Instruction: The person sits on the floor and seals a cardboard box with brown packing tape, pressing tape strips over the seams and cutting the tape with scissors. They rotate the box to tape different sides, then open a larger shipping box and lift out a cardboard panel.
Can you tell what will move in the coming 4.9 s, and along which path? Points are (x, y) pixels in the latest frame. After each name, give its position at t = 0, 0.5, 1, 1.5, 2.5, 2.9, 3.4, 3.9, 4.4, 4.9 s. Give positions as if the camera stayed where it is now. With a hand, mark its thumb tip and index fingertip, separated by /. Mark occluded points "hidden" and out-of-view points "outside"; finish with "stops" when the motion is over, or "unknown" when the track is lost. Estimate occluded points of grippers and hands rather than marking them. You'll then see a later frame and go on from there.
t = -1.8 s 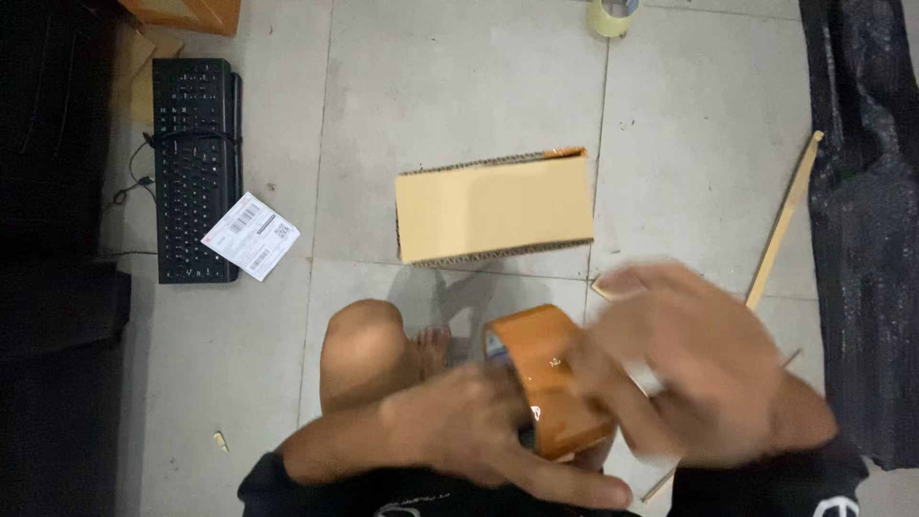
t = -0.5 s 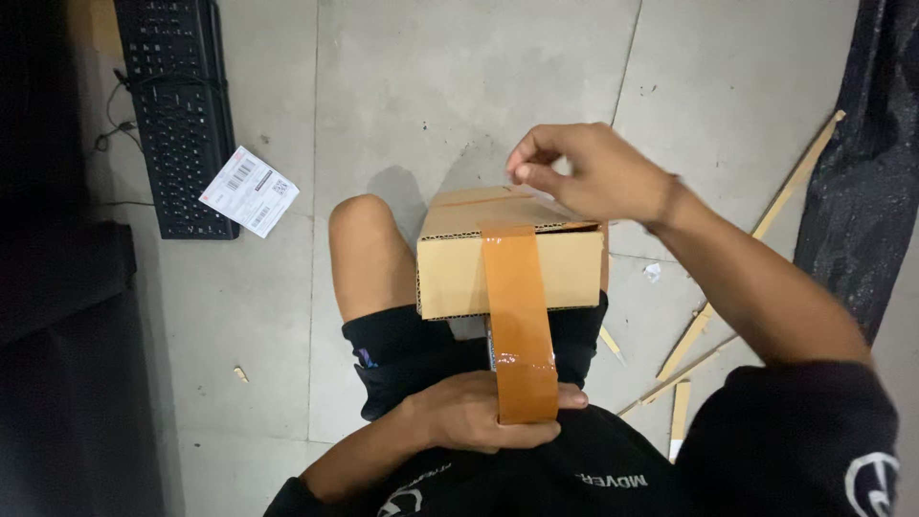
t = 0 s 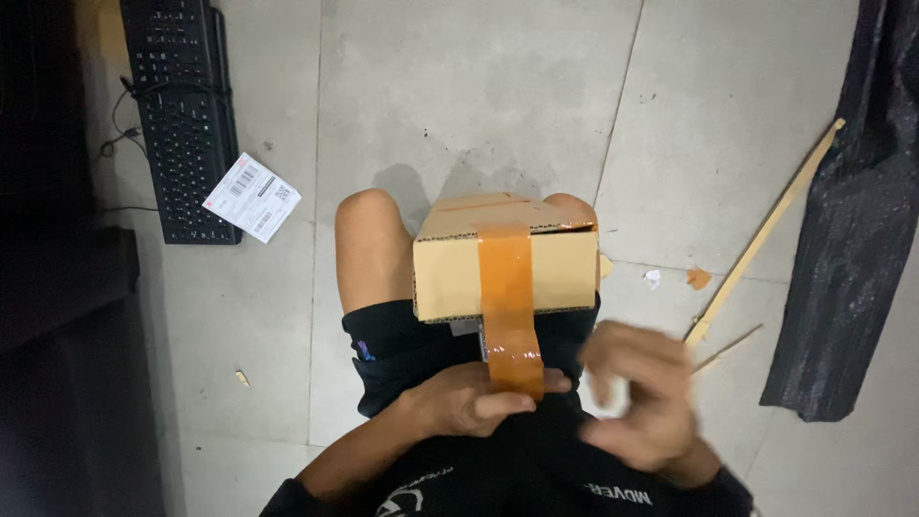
long cardboard box: (505, 261) (505, 261) (515, 274) (517, 273) (508, 284) (502, 271) (495, 275) stops
brown packing tape roll: (511, 362) (510, 365) (521, 385) (516, 356) (499, 321) (487, 316) (464, 329) (462, 322) (461, 335) (468, 334)
yellow and black utility knife: (607, 347) (607, 347) (607, 347) (607, 347) (607, 347) (607, 347) (596, 337) (590, 332) (772, 274) (621, 354)
left hand: (523, 404)/(534, 401) (463, 348)/(455, 308) (483, 311)/(481, 248) (492, 308)/(486, 251) (513, 318)/(516, 299) (495, 297)/(505, 286) (466, 292)/(490, 295) (449, 276)/(487, 286) (463, 287)/(490, 294) (456, 279)/(485, 273)
right hand: (570, 386)/(603, 373) (525, 369)/(514, 362) (542, 385)/(522, 365) (521, 357)/(513, 339) (494, 307)/(600, 225) (484, 291)/(591, 238) (621, 262)/(669, 241) (576, 334)/(603, 323) (765, 278)/(759, 271) (571, 355)/(595, 347)

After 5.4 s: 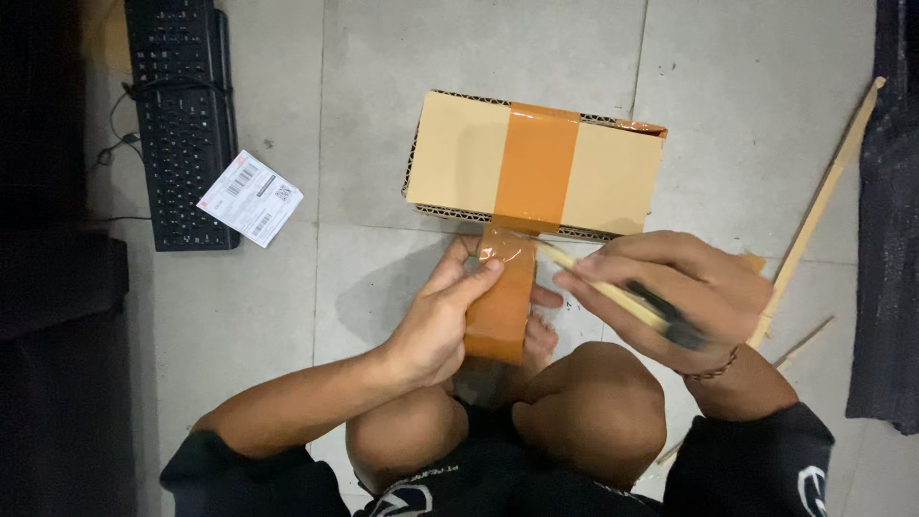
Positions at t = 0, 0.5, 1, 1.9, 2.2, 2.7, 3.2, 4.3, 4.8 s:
long cardboard box: (536, 167) (536, 167) (514, 152) (546, 152) stops
brown packing tape roll: (498, 316) (412, 301) (369, 221) (393, 192) (540, 335) (575, 361) (563, 354) (563, 330) (553, 322)
yellow and black utility knife: (617, 294) (663, 370) stops
left hand: (493, 261)/(504, 255) (424, 300)/(417, 290) (406, 248)/(359, 212) (446, 217)/(394, 189) (556, 404)/(528, 351) (608, 438)/(625, 401) (589, 417)/(587, 414) (587, 391)/(582, 391) (581, 378)/(567, 383)
right hand: (594, 300)/(616, 280) (634, 249)/(671, 220) (494, 249)/(514, 60) (707, 277)/(678, 141) (561, 421)/(563, 354) outside (499, 29)/(513, 39) (453, 26)/(442, 48) (530, 226)/(508, 119)

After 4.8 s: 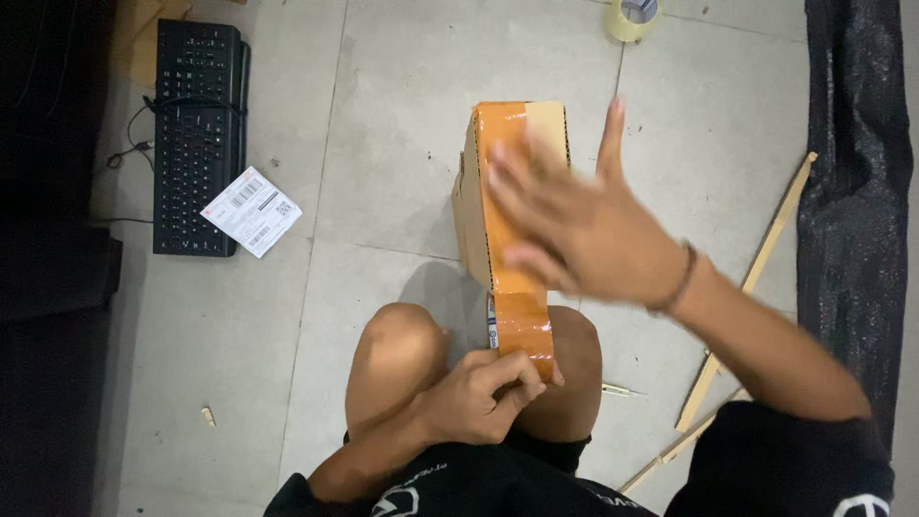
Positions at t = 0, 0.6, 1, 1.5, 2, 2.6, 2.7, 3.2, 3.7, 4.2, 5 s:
brown packing tape roll: (521, 339) (514, 331) (505, 338) (500, 334) (494, 331) (501, 336) (500, 337) (500, 337) (502, 336) (495, 340) (404, 276)
yellow and black utility knife: (619, 389) (619, 389) (619, 389) (636, 350) (650, 320) (663, 325) (638, 313) (648, 304) (619, 303) (667, 297) (593, 306)
left hand: (541, 389)/(530, 392) (520, 356)/(492, 306) (509, 311)/(519, 287) (489, 284)/(523, 294) (453, 275)/(517, 286) (484, 293)/(496, 283) (484, 295)/(496, 285) (484, 299)/(496, 285) (483, 297)/(496, 289) (480, 306)/(489, 301) (492, 312)/(406, 263)
right hand: (505, 255)/(492, 170) (506, 307)/(525, 252) (488, 293)/(518, 243) (576, 363)/(601, 333) (649, 327)/(637, 314) (616, 326)/(636, 314) (599, 316)/(617, 304) (613, 308)/(652, 299) (579, 298)/(608, 305) (640, 298)/(679, 300) (564, 301)/(622, 206)

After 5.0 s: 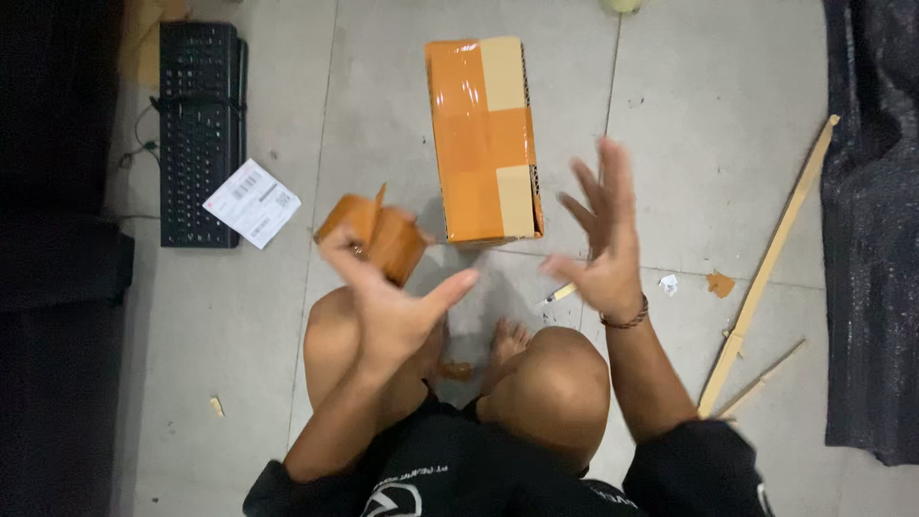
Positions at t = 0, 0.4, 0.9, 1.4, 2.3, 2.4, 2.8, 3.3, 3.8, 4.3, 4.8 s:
long cardboard box: (484, 141) (481, 141) (482, 147) (482, 147) (482, 147) (482, 147) (482, 147) (481, 148) (476, 134) (466, 128) (474, 126)
brown packing tape roll: (373, 238) (377, 215) (487, 304) (512, 319) (526, 315) (525, 314) (522, 303) (515, 297) (502, 294) (470, 292) (474, 291)
left hand: (467, 275)/(376, 226) (474, 243)/(393, 202) (504, 377)/(473, 341) (542, 378)/(556, 318) (556, 375)/(538, 370) (556, 375)/(537, 370) (556, 363)/(534, 360) (543, 347)/(526, 350) (520, 330)/(489, 342) (482, 326)/(455, 328) (480, 267)/(495, 247)
right hand: (548, 266)/(607, 164) (472, 249)/(484, 190) (510, 368)/(520, 304) (496, 7)/(506, 6) (496, 55)/(516, 66) (496, 65)/(511, 71) (526, 27)/(509, 19) (481, 49)/(469, 46) (516, 218)/(483, 208) (457, 244)/(457, 198) (453, 242)/(452, 199)

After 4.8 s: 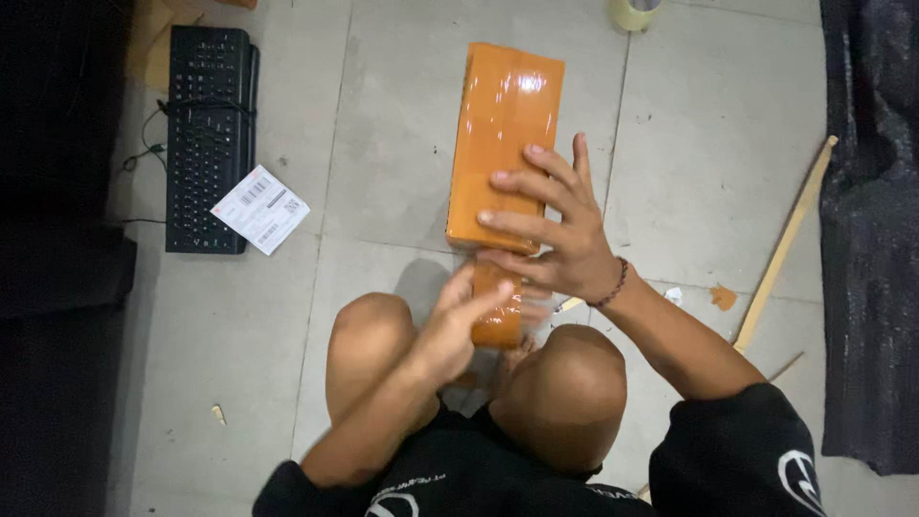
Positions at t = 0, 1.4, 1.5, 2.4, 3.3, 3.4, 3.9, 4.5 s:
long cardboard box: (504, 146) (505, 145) (505, 145) (505, 145) (591, 172) (610, 181) (502, 210) (424, 194)
brown packing tape roll: (497, 307) (500, 304) (500, 304) (299, 258) (450, 198) (423, 204) (364, 268) (505, 274)
yellow and black utility knife: (570, 304) (601, 276) (593, 275) hidden (660, 334) stops
left hand: (504, 284)/(516, 263) (477, 261)/(487, 261) (478, 259)/(488, 259) (318, 271)/(266, 247) (498, 254)/(454, 198) (466, 248)/(424, 201) (394, 280)/(366, 254) (511, 273)/(506, 252)
right hand: (480, 260)/(483, 218) (606, 306)/(596, 268) (594, 301)/(582, 264) (565, 273)/(583, 222) (650, 233)/(682, 202) (716, 215)/(748, 180) (600, 237)/(622, 223) (520, 264)/(529, 248)

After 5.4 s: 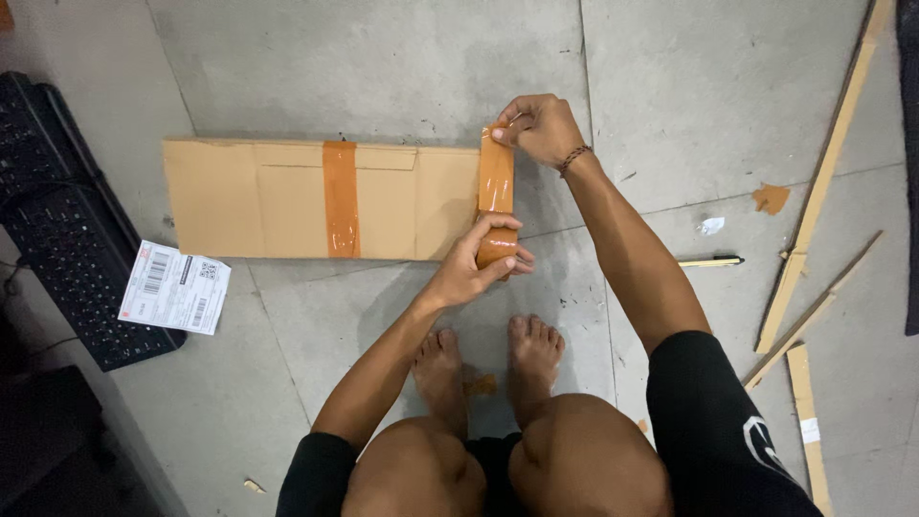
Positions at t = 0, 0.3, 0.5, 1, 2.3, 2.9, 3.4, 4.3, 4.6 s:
long cardboard box: (339, 200) (339, 200) (339, 200) (339, 200) (349, 191) (363, 177) (359, 162) (358, 201) (379, 235)
brown packing tape roll: (497, 247) (500, 248) (499, 247) (493, 240) (509, 201) (517, 262) (523, 258) (522, 278) (551, 273)
left hand: (515, 259)/(517, 229) (517, 263)/(518, 238) (518, 262)/(514, 240) (509, 271)/(496, 221) (469, 240)/(469, 140) (486, 238)/(488, 129) (482, 216)/(485, 103) (498, 209)/(494, 184) (511, 195)/(520, 181)
right hand: (496, 134)/(502, 128) (497, 142)/(500, 134) (506, 132)/(508, 126) (528, 155)/(510, 137) (500, 217)/(498, 196) (528, 242)/(513, 251) (529, 241)/(516, 246) (528, 256)/(513, 252) (554, 250)/(541, 246)

